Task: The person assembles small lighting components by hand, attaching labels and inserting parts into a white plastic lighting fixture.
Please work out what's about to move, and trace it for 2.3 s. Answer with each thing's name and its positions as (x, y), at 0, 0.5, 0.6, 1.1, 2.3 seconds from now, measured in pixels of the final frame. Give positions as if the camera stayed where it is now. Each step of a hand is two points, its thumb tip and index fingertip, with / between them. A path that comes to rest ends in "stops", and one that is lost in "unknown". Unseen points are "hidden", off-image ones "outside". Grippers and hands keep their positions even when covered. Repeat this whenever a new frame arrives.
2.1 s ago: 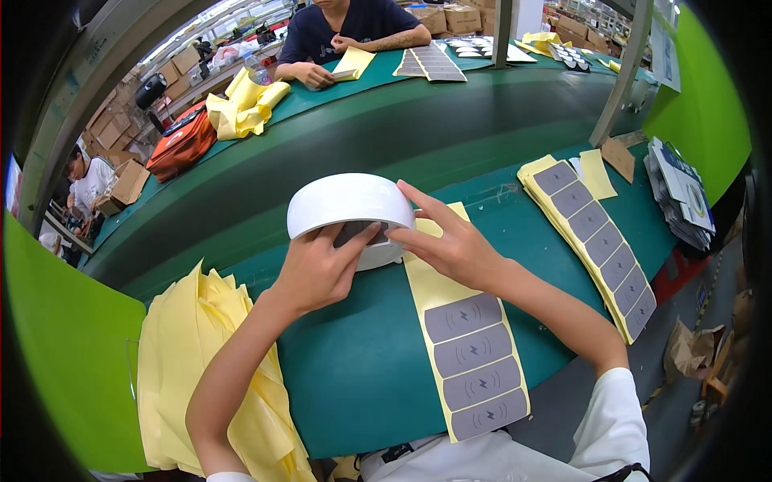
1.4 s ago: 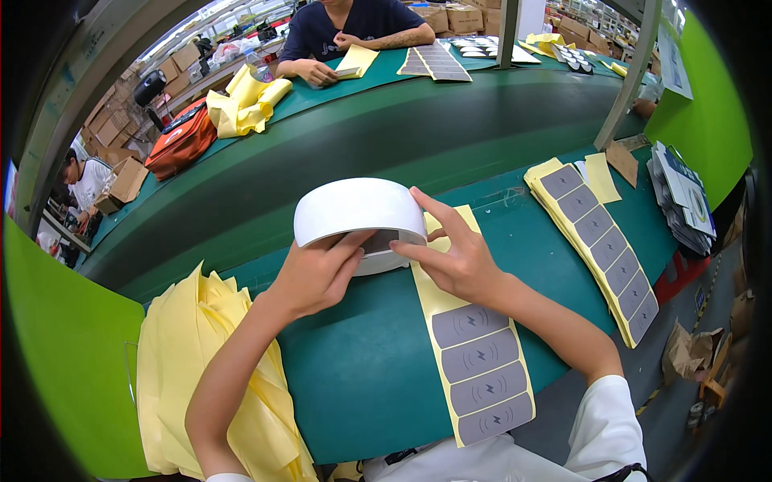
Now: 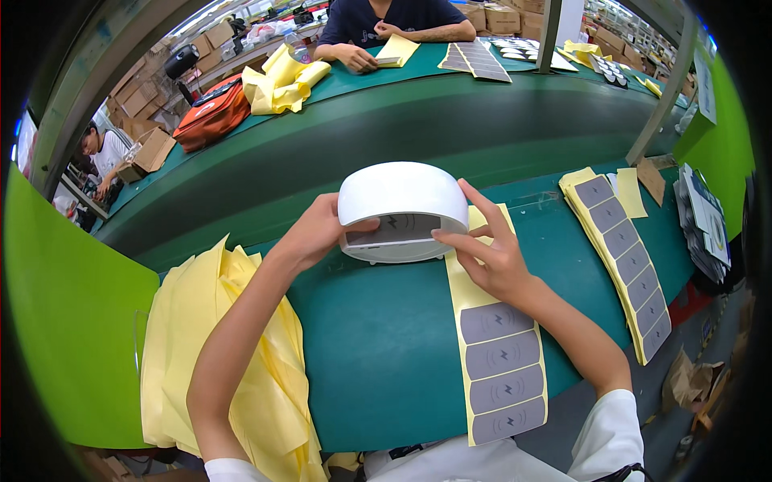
left hand: (384, 217)/(383, 200) (390, 211)/(387, 194) (382, 207)/(385, 193) (371, 200)/(375, 190) (364, 179)/(360, 169)

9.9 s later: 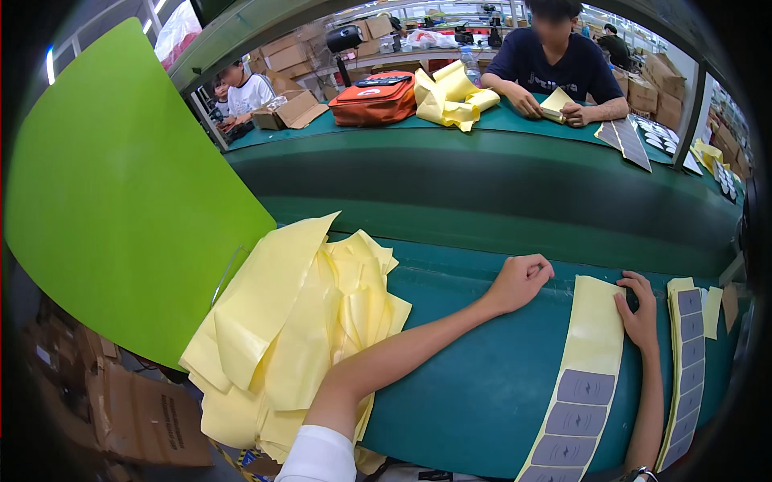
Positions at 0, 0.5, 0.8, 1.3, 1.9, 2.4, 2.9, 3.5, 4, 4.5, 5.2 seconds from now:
yellow backing sheet with grey labels: (586, 382) (586, 382) (586, 382) (584, 385) (582, 392) (582, 389) (580, 383) (581, 381) (582, 386) (573, 384) (586, 324)
grey charging label with white back: (586, 387) (586, 387) (586, 387) (586, 387) (586, 387) (586, 387) (586, 387) (586, 387) (586, 387) (586, 387) (581, 312)
left hand: (547, 267)/(547, 273) (533, 240)/(539, 244) (533, 252)/(538, 258) (552, 266)/(551, 268) (568, 291)/(567, 281) (566, 282)/(566, 271) (565, 278)/(566, 271) (569, 276)/(570, 269) (567, 277)/(567, 271) (559, 274)/(558, 270) (546, 251)/(533, 216)

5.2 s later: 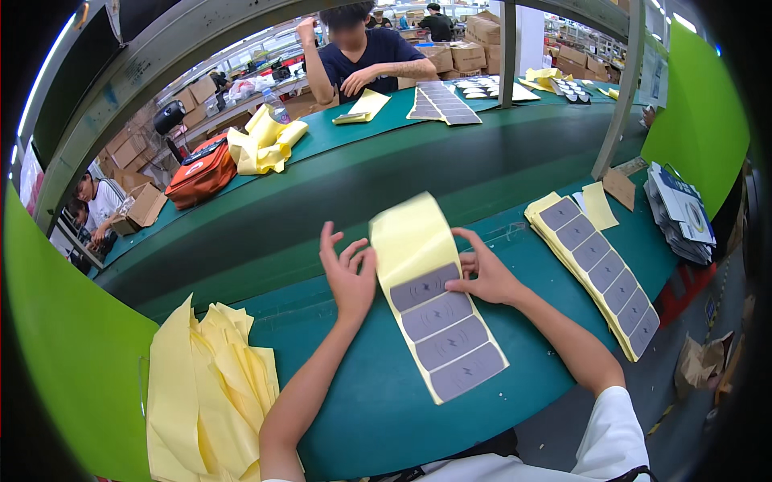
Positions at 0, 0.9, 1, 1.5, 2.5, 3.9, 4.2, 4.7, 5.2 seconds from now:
yellow backing sheet with grey labels: (432, 298) (424, 308) (428, 308) (430, 308) (428, 312) (446, 320) (453, 325) (444, 323) (438, 322)
grey charging label with white back: (425, 288) (420, 286) (423, 285) (424, 284) (410, 269) (372, 260) stops
left hand: (373, 250)/(347, 226) (433, 291)/(429, 261) (434, 290)/(428, 260) (433, 291)/(428, 255) (414, 272)/(411, 247) (347, 240)/(353, 230) (349, 239)/(358, 230) (353, 241)/(365, 232) (356, 239)/(370, 230)
right hand: (448, 285)/(450, 230) (443, 305)/(435, 238) (442, 304)/(437, 235) (443, 300)/(437, 232) (445, 303)/(428, 244) (458, 298)/(442, 276) (463, 307)/(446, 282) (467, 276)/(460, 268) (468, 266)/(467, 265)

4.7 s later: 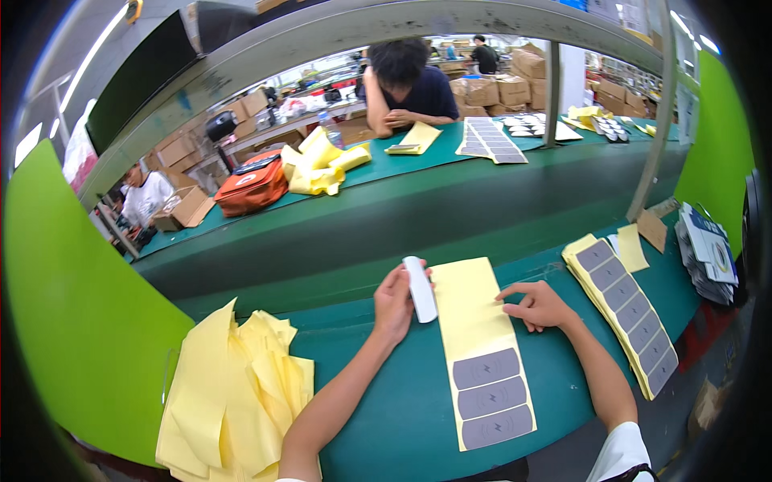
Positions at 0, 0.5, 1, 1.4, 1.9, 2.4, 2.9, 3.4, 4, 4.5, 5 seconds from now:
right hand: (506, 310)/(500, 302) (508, 300)/(507, 300) (505, 303)/(505, 304) (503, 306)/(502, 305) (502, 305)/(502, 305) (523, 289)/(517, 291) outside/(481, 446) outside/(457, 470) outside outside (515, 402)/(488, 344)

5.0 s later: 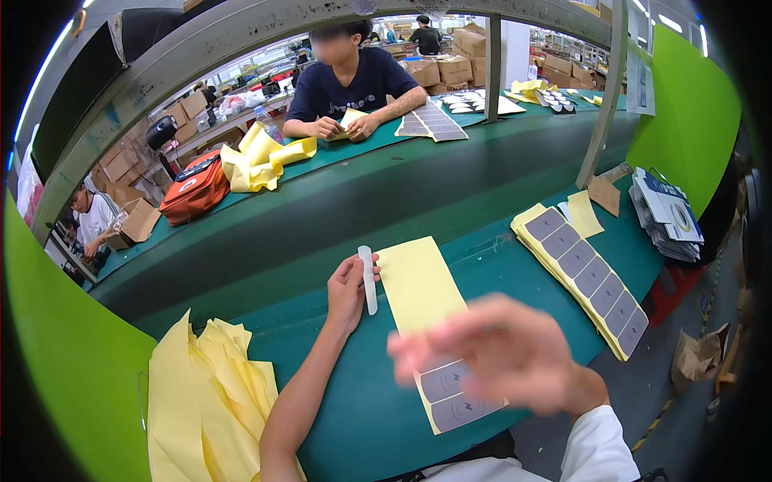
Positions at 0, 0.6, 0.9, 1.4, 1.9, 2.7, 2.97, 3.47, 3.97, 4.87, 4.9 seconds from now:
grey charging label with white back: (368, 280) (360, 274) (372, 273) (404, 279) (405, 275) (419, 261) (432, 259) (449, 242) (458, 237) stops
left hand: (358, 256)/(369, 252) (340, 251)/(357, 245) (346, 257)/(352, 237) (380, 276)/(382, 243) (383, 274)/(384, 245) (373, 269)/(384, 271) (388, 481)/(385, 480) outside outside outside outside
right hand: (474, 387)/(430, 331) (439, 279)/(436, 271) (425, 296)/(428, 266) (409, 312)/(416, 274) (415, 296)/(416, 275) (428, 282)/(434, 258) (433, 279)/(440, 256) (449, 260)/(462, 239) (459, 252)/(470, 233) stops

